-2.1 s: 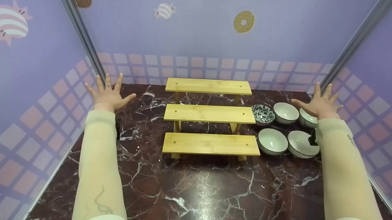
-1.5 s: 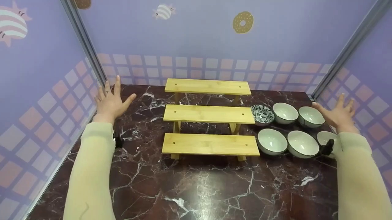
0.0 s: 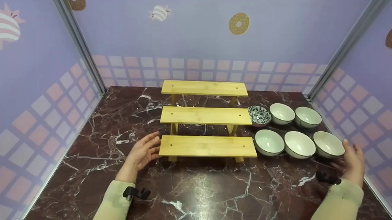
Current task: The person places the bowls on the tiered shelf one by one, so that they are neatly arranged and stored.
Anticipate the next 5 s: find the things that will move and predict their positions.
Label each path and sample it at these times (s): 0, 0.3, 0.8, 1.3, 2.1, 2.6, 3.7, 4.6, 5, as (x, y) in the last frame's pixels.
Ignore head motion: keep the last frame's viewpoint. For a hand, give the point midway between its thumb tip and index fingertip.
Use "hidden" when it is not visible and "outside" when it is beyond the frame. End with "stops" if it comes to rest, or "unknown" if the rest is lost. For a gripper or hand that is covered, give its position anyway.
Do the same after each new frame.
white bowl with dark rim and painted pattern: (328, 145) (328, 145) (329, 145) (329, 145) (338, 141) hidden (293, 93) (243, 79) (224, 75)
left hand: (157, 132) (159, 137) (161, 140) stops
right hand: (347, 139) (342, 141) (336, 143) (334, 145) (344, 142) unknown

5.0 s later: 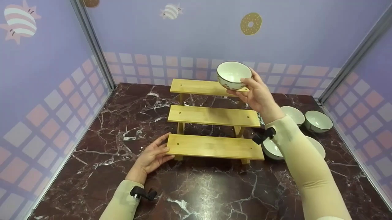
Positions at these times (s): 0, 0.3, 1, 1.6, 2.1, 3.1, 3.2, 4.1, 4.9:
white bowl with dark rim and painted pattern: (234, 76) (223, 74) (204, 76) (199, 77) stops
right hand: (241, 71) (230, 69) (212, 72) (207, 73) (206, 73) (210, 75) (211, 75) (231, 83) (259, 96)

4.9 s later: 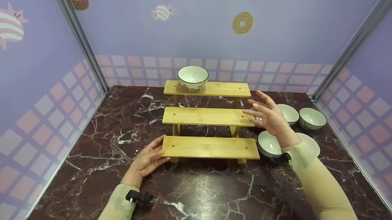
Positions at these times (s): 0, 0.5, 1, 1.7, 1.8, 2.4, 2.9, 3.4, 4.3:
right hand: (252, 95) (274, 105) (299, 116) (328, 132) (329, 134) (315, 142) (312, 145) (311, 145) (315, 143)

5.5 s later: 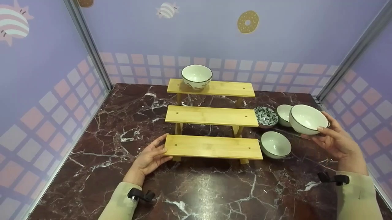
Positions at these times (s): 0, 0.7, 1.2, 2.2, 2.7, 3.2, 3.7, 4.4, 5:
white bowl with dark rim: (308, 120) (294, 100) (279, 88) (245, 77) (232, 77) stops
right hand: (317, 118) (301, 96) (286, 82) (251, 72) (238, 71) (235, 72) (235, 72) (237, 73) (243, 76)

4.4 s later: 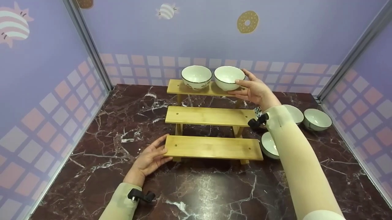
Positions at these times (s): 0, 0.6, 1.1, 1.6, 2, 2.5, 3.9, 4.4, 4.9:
right hand: (236, 73) (243, 76) (254, 82) (274, 91) (289, 100) (302, 115) (284, 140) stops

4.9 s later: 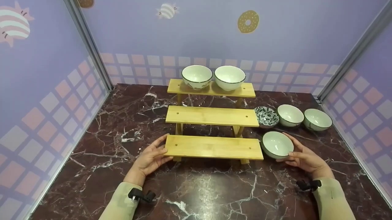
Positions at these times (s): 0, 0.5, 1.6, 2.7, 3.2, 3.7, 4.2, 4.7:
pale green bowl with dark rim: (277, 145) (283, 141) (291, 123) (264, 109) (250, 107) (234, 106) (216, 105) (201, 106)
right hand: (283, 140) (290, 136) (298, 119) (270, 103) (256, 100) (240, 100) (222, 99) (207, 100)

